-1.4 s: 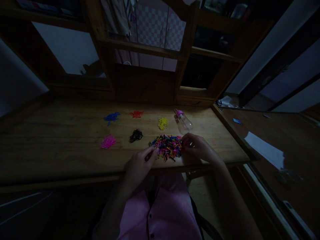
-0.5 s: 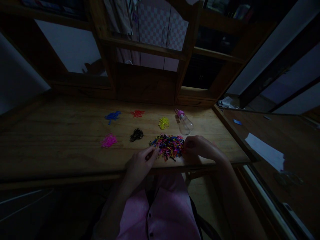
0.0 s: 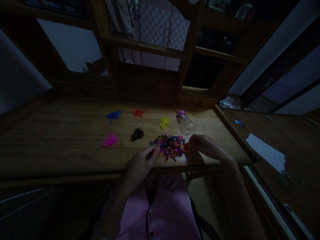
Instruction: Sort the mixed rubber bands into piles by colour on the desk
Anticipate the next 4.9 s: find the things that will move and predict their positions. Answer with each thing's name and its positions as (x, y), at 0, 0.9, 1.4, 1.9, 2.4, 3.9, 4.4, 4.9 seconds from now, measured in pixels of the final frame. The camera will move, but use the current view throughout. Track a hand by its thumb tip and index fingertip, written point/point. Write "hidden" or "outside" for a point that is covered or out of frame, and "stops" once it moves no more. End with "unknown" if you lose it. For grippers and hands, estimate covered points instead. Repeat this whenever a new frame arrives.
red rubber band: (186, 146) (172, 124) (142, 111) (141, 110) (143, 113) hidden hidden hidden
left hand: (159, 150)/(158, 157) (158, 150)/(159, 156) (158, 149)/(159, 156) (157, 149)/(159, 155) (157, 149)/(159, 155) (157, 149)/(158, 146) (177, 146)/(179, 142) (180, 140)/(181, 136)
right hand: (190, 147)/(190, 146) (172, 125)/(174, 125) (144, 114)/(144, 114) (145, 108)/(143, 109) (145, 111)/(143, 110) (202, 132)/(199, 133) (200, 135)/(198, 136) (203, 135)/(200, 135)

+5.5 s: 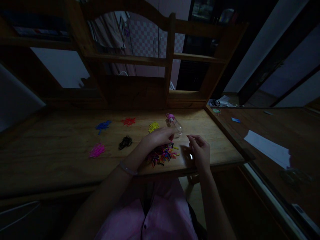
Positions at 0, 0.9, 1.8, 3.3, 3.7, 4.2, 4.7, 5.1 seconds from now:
pink rubber band: (171, 141) (170, 134) (174, 141) (168, 136) (138, 142) (97, 149) stops
yellow rubber band: hidden (172, 134) (175, 143) (178, 140) stops
left hand: (170, 142)/(173, 142) (171, 135)/(171, 135) (174, 142)/(175, 141) (170, 137)/(171, 137) (153, 143)/(158, 143) (99, 151)/(98, 148) (97, 152)/(94, 149) (97, 153)/(95, 149)
right hand: (190, 137)/(188, 138) (182, 142)/(180, 141) (177, 146)/(176, 141) (181, 142)/(181, 146) stops

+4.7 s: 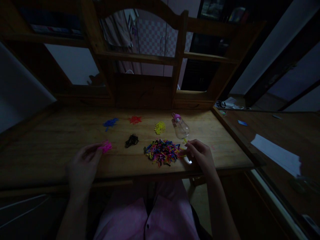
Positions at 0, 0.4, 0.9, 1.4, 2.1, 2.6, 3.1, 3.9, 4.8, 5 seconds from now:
left hand: (105, 149)/(103, 146) (105, 149)/(104, 146) (106, 149)/(104, 145) (105, 149)/(104, 146) (106, 149)/(104, 146) (106, 149)/(105, 146) (101, 151)/(100, 145) (130, 155)/(139, 146) (149, 150)/(151, 144) (149, 150)/(151, 145)
right hand: (188, 144)/(187, 147) (188, 144)/(188, 147) (188, 144)/(187, 147) (188, 144)/(187, 147) (188, 144)/(188, 147) (187, 145)/(187, 147) (187, 145)/(187, 147) (186, 144)/(185, 147) (192, 141)/(190, 141) (191, 145)/(189, 143)

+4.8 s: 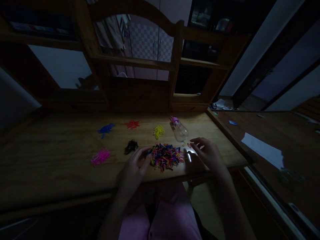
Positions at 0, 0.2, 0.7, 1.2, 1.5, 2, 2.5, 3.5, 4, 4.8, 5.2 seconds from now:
yellow rubber band: (186, 143) (184, 143) (184, 143) (184, 143) (185, 143) (185, 142) (185, 144) (184, 151) (186, 149) (188, 149) (189, 148)
right hand: (192, 144)/(191, 143) (191, 147)/(189, 145) (189, 146)/(184, 142) (188, 145)/(187, 146) (188, 145)/(187, 146) (187, 146)/(188, 146) (188, 146)/(188, 146) (186, 153)/(186, 153) (187, 152)/(189, 152) (190, 150)/(194, 151) (191, 150)/(195, 151)

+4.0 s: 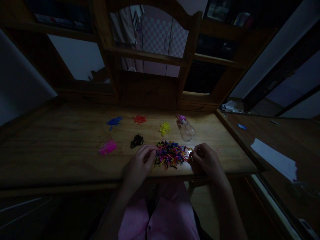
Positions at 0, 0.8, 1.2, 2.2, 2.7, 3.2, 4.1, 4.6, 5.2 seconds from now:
yellow rubber band: (193, 149) (195, 149) (196, 148) (167, 128) hidden hidden hidden hidden hidden
left hand: (155, 152)/(159, 152) (155, 151)/(159, 152) (155, 151)/(160, 151) (151, 151)/(158, 149) (152, 150)/(156, 148) (160, 145)/(162, 140) (158, 143)/(160, 138) (159, 143)/(162, 140) (160, 140)/(160, 138)
right hand: (193, 153)/(195, 153) (197, 151)/(200, 152) (198, 151)/(201, 152) (169, 128)/(167, 128) (185, 139)/(181, 138) (204, 147)/(201, 145) stops

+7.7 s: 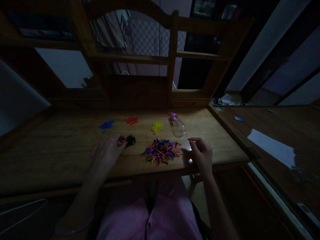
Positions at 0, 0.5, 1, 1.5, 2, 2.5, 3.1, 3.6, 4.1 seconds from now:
black rubber band: hidden hidden hidden hidden (158, 142) (152, 139) (157, 140) (154, 141) (157, 141)
left hand: (126, 142)/(126, 141) (144, 155)/(144, 153) (147, 150)/(144, 152) (160, 149)/(162, 146) (158, 145)/(158, 146) (153, 144)/(154, 137) (158, 143)/(157, 144) (155, 143)/(153, 142) (158, 145)/(158, 145)

